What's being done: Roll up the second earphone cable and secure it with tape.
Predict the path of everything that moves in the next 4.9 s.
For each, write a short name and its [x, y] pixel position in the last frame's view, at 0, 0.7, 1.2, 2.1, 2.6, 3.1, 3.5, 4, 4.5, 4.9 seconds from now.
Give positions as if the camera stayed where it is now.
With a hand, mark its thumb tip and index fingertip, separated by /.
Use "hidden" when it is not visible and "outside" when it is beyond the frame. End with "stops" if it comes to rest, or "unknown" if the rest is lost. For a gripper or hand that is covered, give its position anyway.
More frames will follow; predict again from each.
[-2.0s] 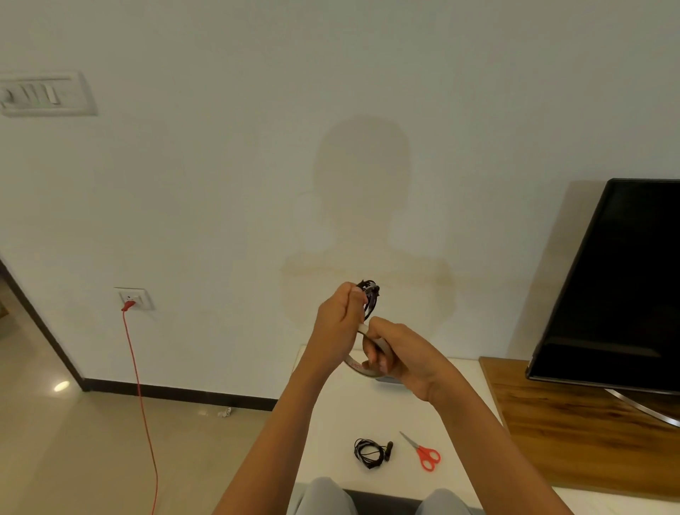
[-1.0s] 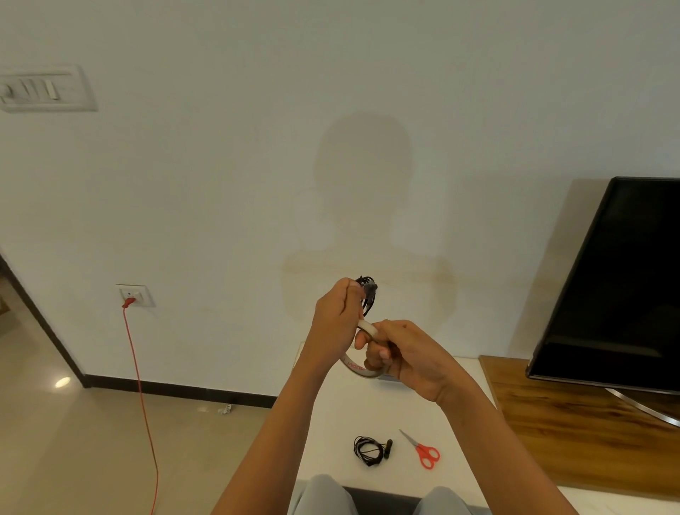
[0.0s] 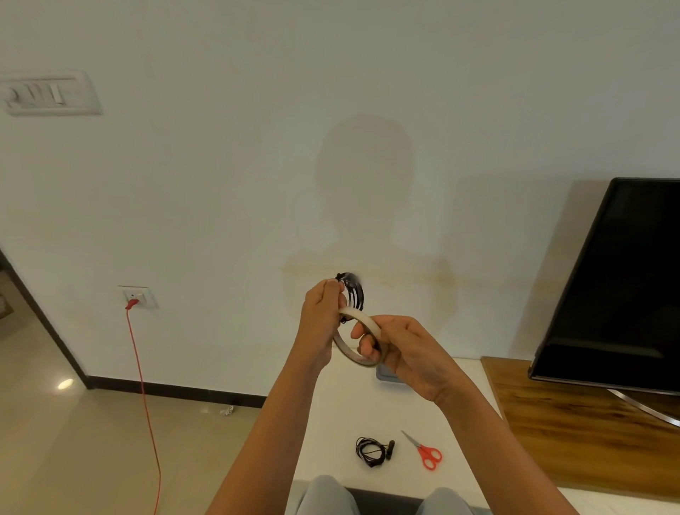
coiled black earphones: [351, 294] [343, 299] [347, 319] [365, 298] [353, 290] [347, 298] [349, 305] [351, 312] [358, 301] [357, 301]
left hand: [337, 288]/[338, 301] [333, 298]/[336, 299] [341, 325]/[336, 322] [349, 286]/[350, 307] [337, 288]/[342, 297] [333, 295]/[336, 303] [338, 309]/[333, 315] [341, 319]/[337, 319] [341, 298]/[345, 314] [342, 301]/[344, 311]

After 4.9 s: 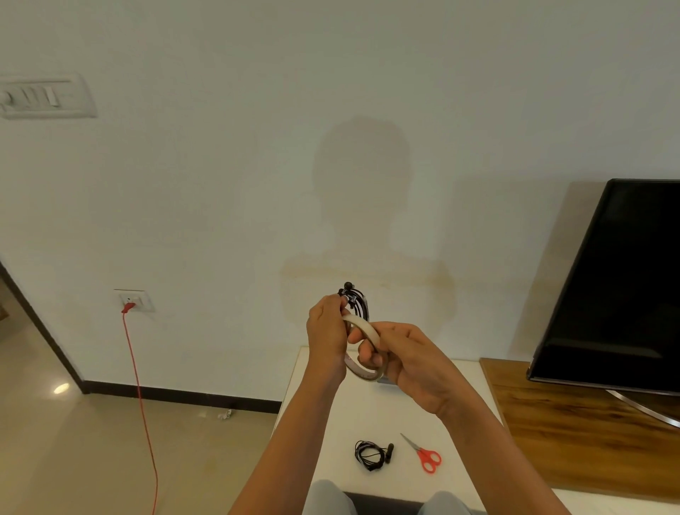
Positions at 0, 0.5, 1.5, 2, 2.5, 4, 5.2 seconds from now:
roll of clear tape: [360, 346] [359, 339] [365, 342] [359, 334] [365, 337] [365, 340] [370, 333]
coiled black earphones: [355, 305] [345, 305] [346, 300] [340, 306] [354, 320] [344, 314] [355, 328]
left hand: [339, 305]/[342, 314] [331, 303]/[336, 310] [332, 294]/[344, 311] [323, 299]/[335, 307] [342, 319]/[344, 319] [328, 312]/[337, 311] [344, 329]/[345, 328]
right hand: [369, 331]/[347, 343] [372, 329]/[359, 346] [375, 328]/[381, 348] [371, 321]/[362, 314] [369, 320]/[380, 316] [370, 319]/[381, 321] [379, 311]/[385, 309]

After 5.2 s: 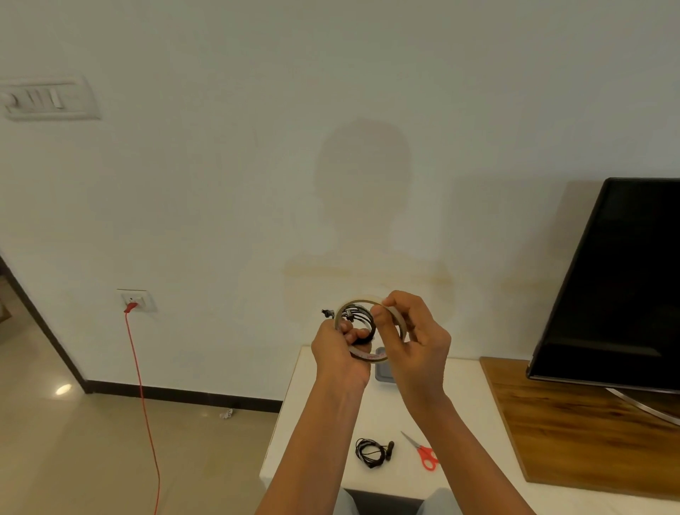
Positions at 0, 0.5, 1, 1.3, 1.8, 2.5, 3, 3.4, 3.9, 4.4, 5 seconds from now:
roll of clear tape: [370, 329] [359, 328] [356, 328] [363, 334] [363, 335] [366, 326] [370, 339] [364, 328] [361, 331] [368, 334] [348, 317]
coiled black earphones: [355, 324] [334, 304] [331, 294] [340, 302] [341, 303] [338, 304] [362, 306] [349, 303] [355, 301] [361, 303] [334, 297]
left hand: [344, 325]/[345, 324] [317, 301]/[330, 301] [311, 283]/[328, 294] [321, 294]/[335, 299] [323, 295]/[335, 301] [324, 300]/[337, 305] [346, 292]/[357, 305] [333, 293]/[344, 300] [338, 283]/[347, 300] [342, 285]/[353, 300] [318, 295]/[327, 295]
right hand: [379, 307]/[384, 305] [377, 310]/[367, 300] [370, 313]/[356, 299] [364, 312]/[366, 309] [367, 312]/[365, 308] [380, 309]/[388, 308] [365, 312]/[377, 309] [371, 306]/[380, 303] [374, 312]/[364, 300] [375, 307]/[368, 304] [368, 318]/[377, 307]

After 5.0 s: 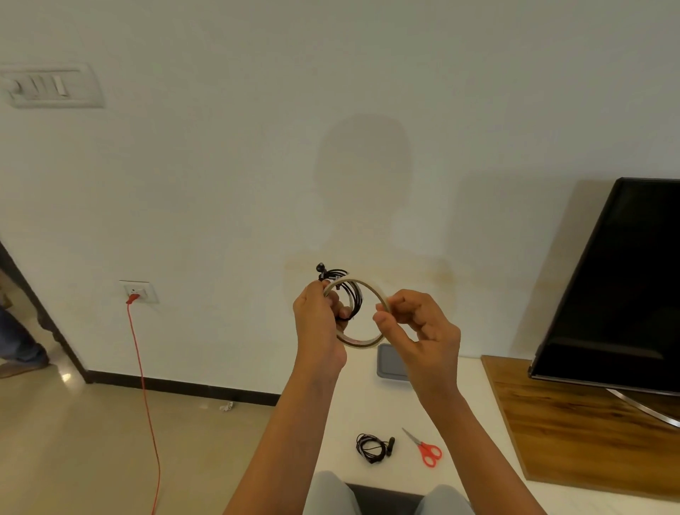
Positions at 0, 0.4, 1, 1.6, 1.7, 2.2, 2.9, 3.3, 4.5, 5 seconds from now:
roll of clear tape: [357, 312] [378, 311] [397, 329] [396, 324] [395, 324] [396, 332] [395, 330] [394, 330] [383, 343] [381, 340]
coiled black earphones: [342, 292] [362, 300] [384, 295] [381, 297] [382, 297] [385, 301] [385, 298] [385, 295] [374, 301] [378, 303]
left hand: [326, 289]/[336, 290] [346, 291]/[358, 296] [365, 285]/[377, 296] [361, 287]/[373, 293] [362, 286]/[374, 294] [364, 285]/[377, 298] [368, 285]/[378, 298] [364, 277]/[374, 297] [360, 291]/[365, 309] [363, 285]/[366, 306]
right hand: [378, 314]/[386, 303] [396, 310]/[401, 303] [406, 309]/[414, 304] [416, 313]/[420, 304] [416, 312]/[419, 298] [410, 310]/[411, 303] [409, 307]/[412, 300] [417, 302]/[413, 313] [400, 330]/[386, 337] [397, 332]/[378, 329]

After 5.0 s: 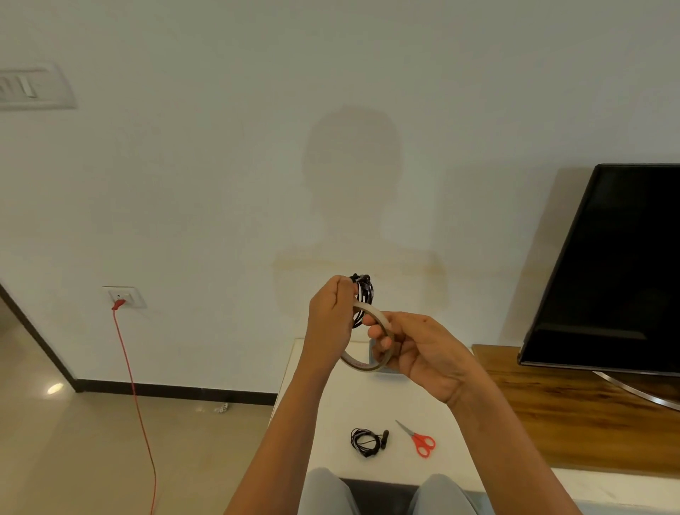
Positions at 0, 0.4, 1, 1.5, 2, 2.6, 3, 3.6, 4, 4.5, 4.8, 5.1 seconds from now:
roll of clear tape: [364, 336] [365, 332] [362, 322] [375, 340] [371, 335] [365, 327] [365, 326] [372, 328] [376, 334] [372, 335] [375, 344] [378, 343]
coiled black earphones: [361, 298] [356, 296] [350, 298] [377, 300] [375, 293] [359, 290] [356, 291] [358, 288] [368, 292] [349, 291] [379, 299] [372, 301]
left hand: [346, 282]/[349, 303] [337, 281]/[342, 300] [336, 294]/[339, 301] [364, 283]/[366, 304] [360, 277]/[362, 298] [341, 279]/[347, 292] [339, 283]/[342, 295] [341, 274]/[351, 294] [349, 278]/[354, 299] [338, 286]/[346, 302] [365, 284]/[367, 311] [356, 287]/[361, 307]
right hand: [381, 327]/[360, 325] [378, 323]/[360, 321] [380, 325]/[364, 322] [388, 323]/[371, 333] [385, 322]/[366, 328] [385, 325]/[366, 327] [384, 322]/[361, 323] [385, 317]/[381, 332] [387, 319]/[379, 332] [387, 320]/[375, 338] [377, 325]/[374, 347] [382, 324]/[370, 342]

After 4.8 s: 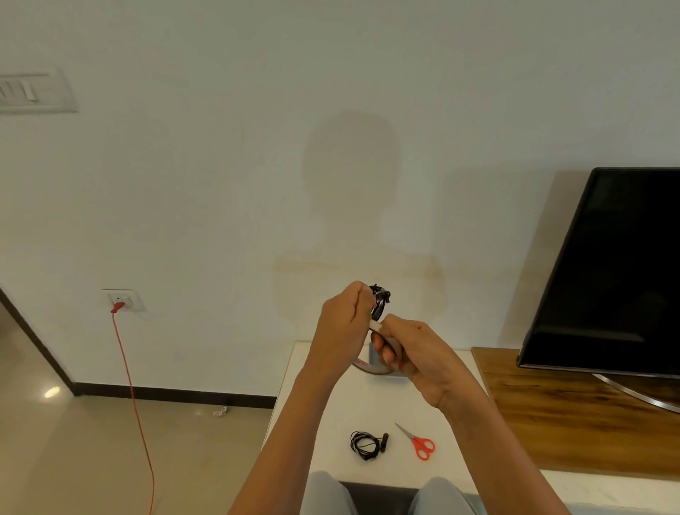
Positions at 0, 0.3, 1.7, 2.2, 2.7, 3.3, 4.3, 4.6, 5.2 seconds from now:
coiled black earphones: [378, 302] [371, 303] [379, 307] [363, 303] [363, 304] [358, 301] stops
left hand: [365, 286]/[366, 313] [356, 289]/[361, 309] [367, 295]/[367, 317] [346, 295]/[346, 309] [346, 292]/[349, 309] [340, 297]/[344, 307] [338, 290]/[345, 303] [339, 287]/[348, 300] [341, 300]/[346, 307]
right hand: [377, 327]/[374, 349] [382, 326]/[369, 344] [373, 331]/[365, 351] [379, 326]/[357, 340] [379, 325]/[364, 341] [382, 332]/[356, 336] [383, 326]/[366, 338] [384, 328]/[369, 339] [373, 334]/[348, 331]

